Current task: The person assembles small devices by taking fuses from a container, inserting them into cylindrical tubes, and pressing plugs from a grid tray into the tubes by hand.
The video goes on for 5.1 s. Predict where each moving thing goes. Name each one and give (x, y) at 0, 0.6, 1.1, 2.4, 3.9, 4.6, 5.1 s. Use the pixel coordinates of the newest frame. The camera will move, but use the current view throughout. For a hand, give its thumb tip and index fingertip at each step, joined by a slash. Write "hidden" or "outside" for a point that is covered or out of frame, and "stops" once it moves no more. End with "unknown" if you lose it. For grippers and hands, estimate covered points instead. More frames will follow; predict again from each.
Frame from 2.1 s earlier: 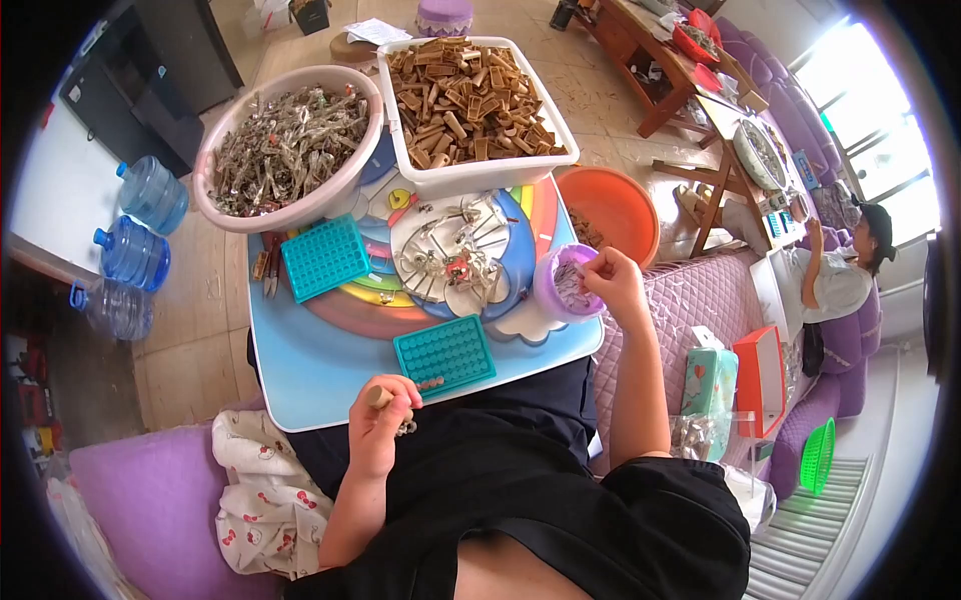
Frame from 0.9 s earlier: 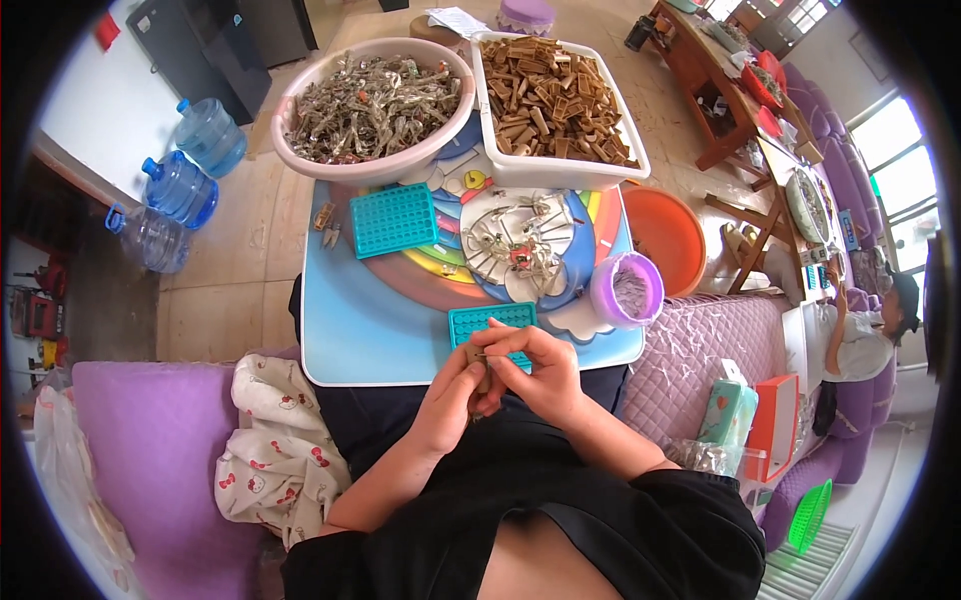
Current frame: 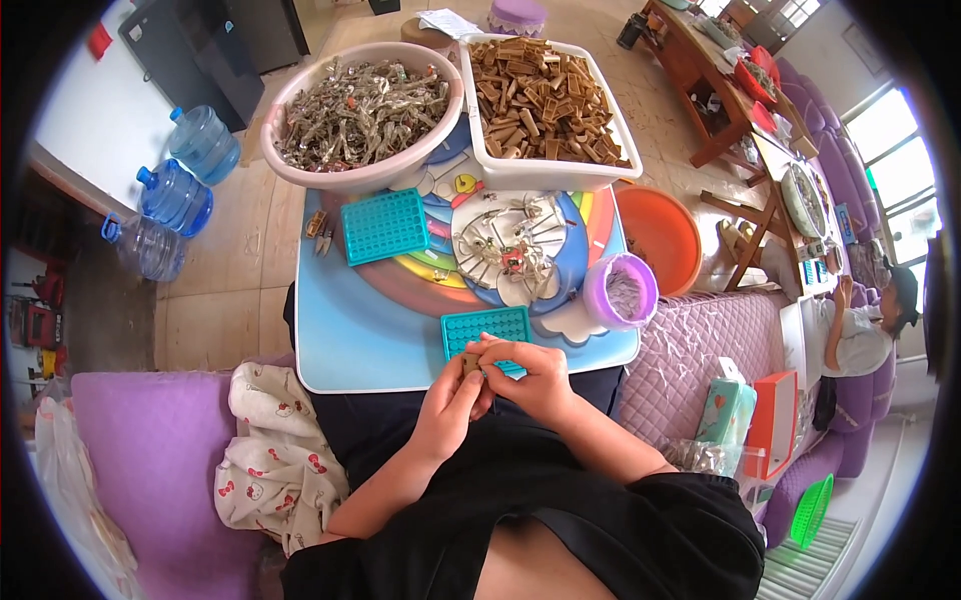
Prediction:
brown plastic tube shell: hidden hidden hidden (424, 347) (430, 362) (432, 366) (450, 337)
left hand: (477, 374)/(488, 375) (458, 367)/(480, 389) (421, 342)/(409, 353) (434, 345)/(441, 340) (466, 350)/(463, 325) (474, 356)/(471, 333) (449, 345)/(456, 310)
right hand: (489, 365)/(487, 360) (687, 269)/(688, 266) (575, 140)/(570, 130) (459, 281)/(448, 267) (489, 354)/(488, 336) (492, 358)/(496, 338) (480, 351)/(481, 340)

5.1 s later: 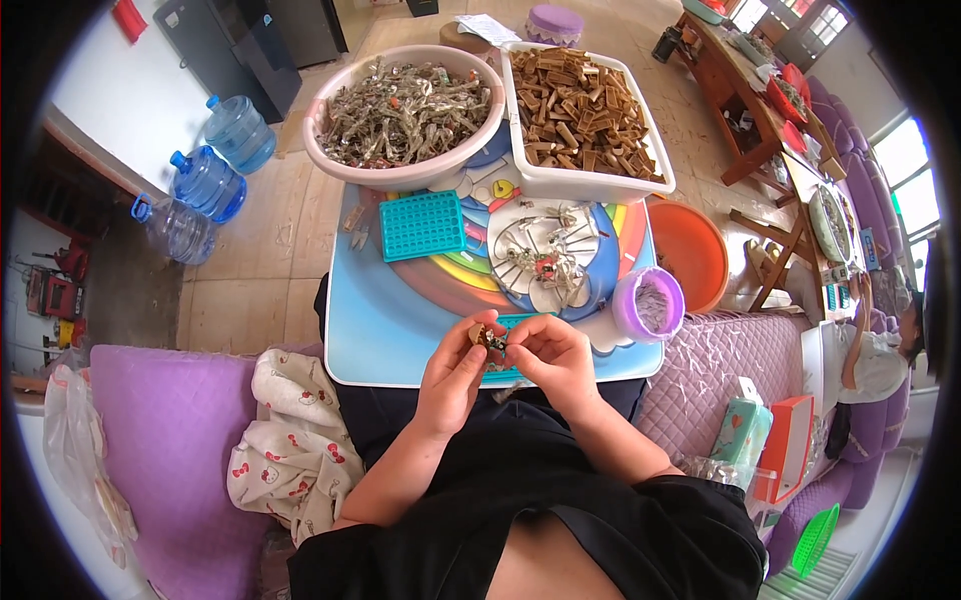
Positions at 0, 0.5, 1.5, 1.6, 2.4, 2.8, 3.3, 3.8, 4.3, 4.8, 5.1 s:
brown plastic tube shell: (482, 336) (486, 350) (477, 344) (477, 346) (448, 335) (474, 351) (476, 356) (469, 352) (480, 353) (477, 352) (483, 361)
silver LED wire bundle with switch: (508, 391) (487, 388) (508, 405) (508, 406) (458, 387) (471, 390) (471, 395) (472, 392) (476, 395) (481, 391) (484, 389)
left hand: (480, 344)/(490, 311) (488, 361)/(492, 326) (469, 348)/(463, 338) (469, 351)/(462, 341) (434, 329)/(437, 310) (467, 342)/(471, 321) (468, 344)/(473, 326) (457, 340)/(465, 324) (479, 351)/(482, 329) (485, 356)/(480, 330) (471, 354)/(481, 331)
right hand: (510, 352)/(512, 342) (505, 365)/(503, 353) (497, 367)/(494, 324) (496, 370)/(492, 325) (495, 353)/(493, 343) (485, 343)/(480, 332) (490, 349)/(487, 335) (501, 367)/(501, 357) (494, 346)/(495, 338) (483, 349)/(488, 340) (489, 345)/(487, 325)

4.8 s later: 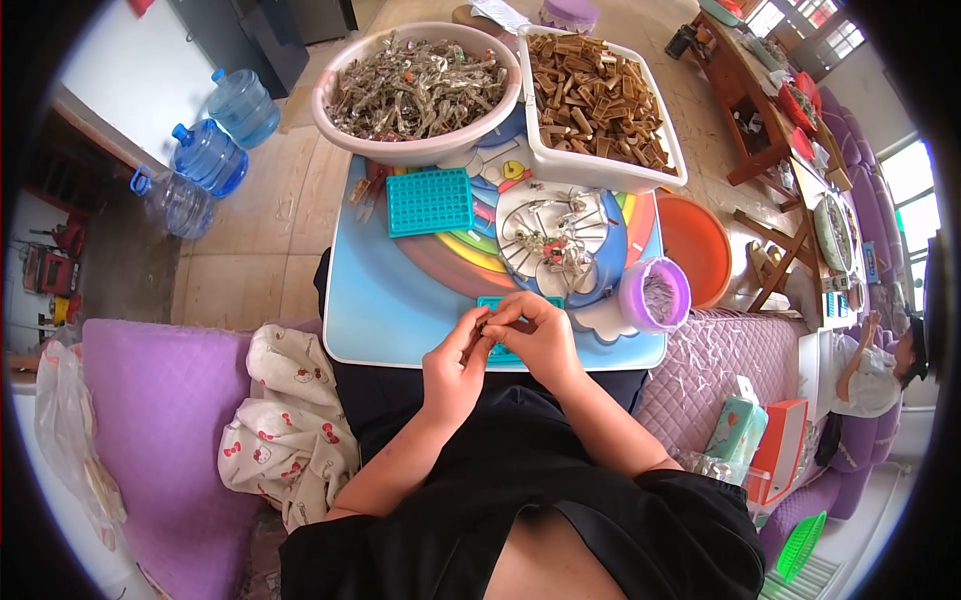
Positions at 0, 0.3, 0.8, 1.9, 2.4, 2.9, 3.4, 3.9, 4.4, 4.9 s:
brown plastic tube shell: (482, 333) (489, 343) (473, 327) (465, 315) (501, 330) (505, 321) (505, 323) (507, 334) (504, 336) (502, 340)
silver LED wire bundle with switch: (485, 374) (488, 371) (490, 379) hidden (496, 371) (516, 374) hidden hidden hidden (557, 378)
brown plastic tube cover: hidden hidden hidden (565, 147) (515, 313) (511, 322) (511, 325) hidden hidden hidden
left hand: (490, 338)/(486, 310) (477, 334)/(487, 311) (460, 325)/(467, 305) (449, 311)/(454, 293) (485, 324)/(490, 301) (499, 334)/(497, 305) (502, 337)/(499, 305) (516, 350)/(515, 317) (516, 350)/(504, 322) (500, 349)/(495, 318)
right hand: (489, 330)/(495, 322) (495, 326)/(494, 306) (490, 338)/(484, 319) (563, 159)/(566, 142) (518, 329)/(515, 301) (509, 343)/(516, 314) (508, 345)/(521, 323) (509, 352)/(507, 324) (497, 351)/(493, 310) (529, 357)/(520, 330)

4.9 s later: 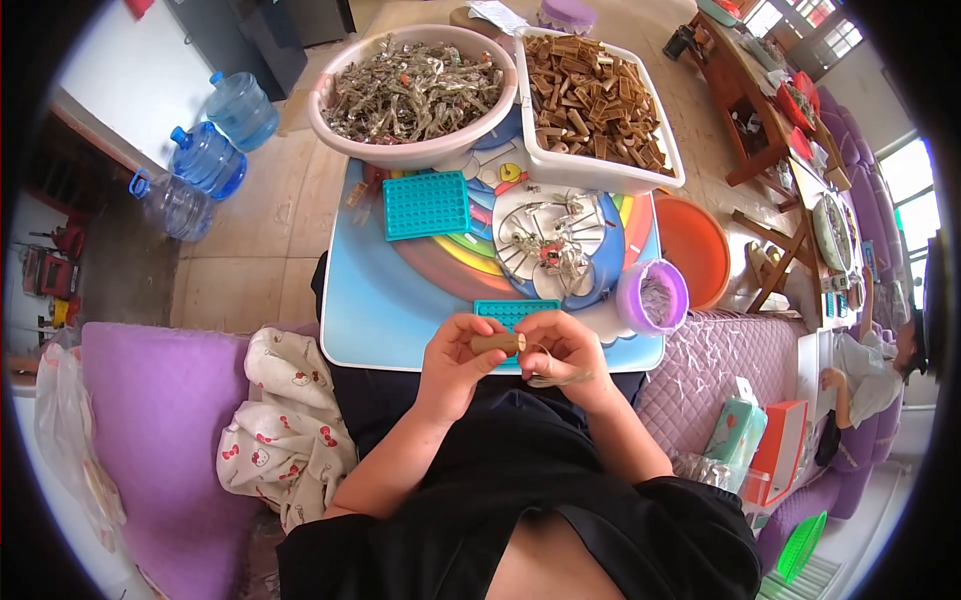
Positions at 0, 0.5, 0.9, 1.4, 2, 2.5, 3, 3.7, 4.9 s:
brown plastic tube shell: (497, 343) (511, 358) (490, 355) (466, 352) (476, 351) (485, 357) (521, 353) (514, 344) (606, 382)
silver LED wire bundle with switch: (553, 381) (536, 407) (517, 401) (494, 395) (497, 398) (506, 384) (510, 409) hidden (558, 437)
left hand: (495, 353)/(490, 322) (515, 364)/(520, 339) (510, 386)/(509, 378) (491, 366)/(486, 372) (500, 361)/(497, 366) (506, 363)/(505, 368) (521, 358)/(541, 350) (522, 357)/(521, 339) (548, 411)/(576, 382)
right hand: (524, 360)/(516, 333) (500, 365)/(502, 326) (620, 306)/(619, 290) (649, 294)/(647, 286) (653, 299)/(651, 292) (664, 302)/(663, 293) (546, 353)/(557, 347) (534, 351)/(542, 341) (638, 375)/(628, 356)

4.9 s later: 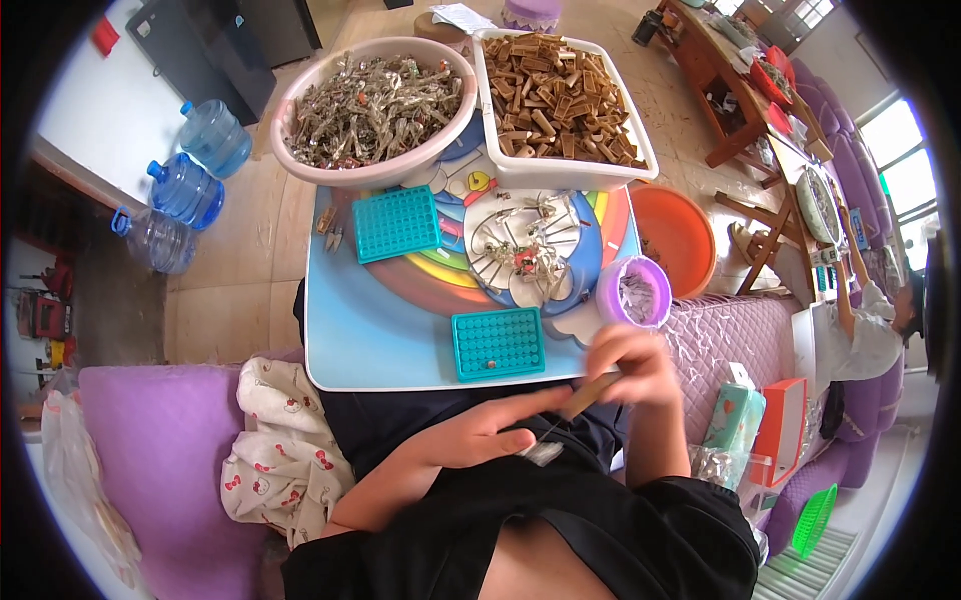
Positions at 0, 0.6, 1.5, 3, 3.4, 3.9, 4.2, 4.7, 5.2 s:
teal grid tray: (499, 343) (499, 343) (498, 343) (383, 276) (392, 302) (400, 303) (403, 264) (399, 248) (394, 221)
silver button cell: (491, 363) (491, 363) (511, 346) hidden hidden hidden hidden hidden hidden
left hand: (530, 428)/(559, 394) (465, 365)/(477, 358) (476, 380)/(476, 311) (348, 240)/(372, 292) (386, 332)/(380, 285) (387, 332)/(396, 291) (394, 293)/(402, 255) (388, 277)/(396, 236) (379, 250)/(387, 208)
right hand: (621, 384)/(609, 365) (698, 222)/(698, 216) (518, 353)/(517, 341) (574, 321)/(576, 309) (585, 320)/(586, 310) (587, 323)/(590, 313) (585, 323)/(588, 313) (578, 329)/(581, 319) (564, 333)/(567, 324)

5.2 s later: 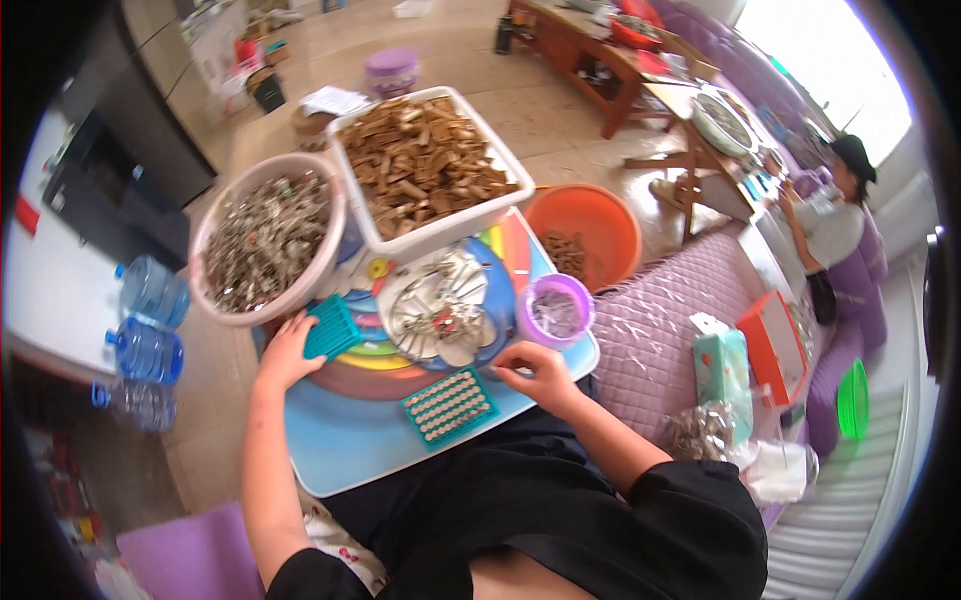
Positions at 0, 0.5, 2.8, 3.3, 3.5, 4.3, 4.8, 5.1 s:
brown plastic tube shell: hidden hidden hidden hidden hidden (406, 389) (443, 405) (443, 405)
silver LED wire bundle with switch: hidden hidden hidden hidden hidden hidden (416, 336) (432, 320)
right hand: (501, 372)/(500, 363) (491, 375)/(490, 366) (488, 371)/(484, 361) (486, 339)/(483, 328) (503, 242)/(499, 235) (434, 371)/(425, 360) (419, 340)/(424, 337) (451, 295)/(445, 293)

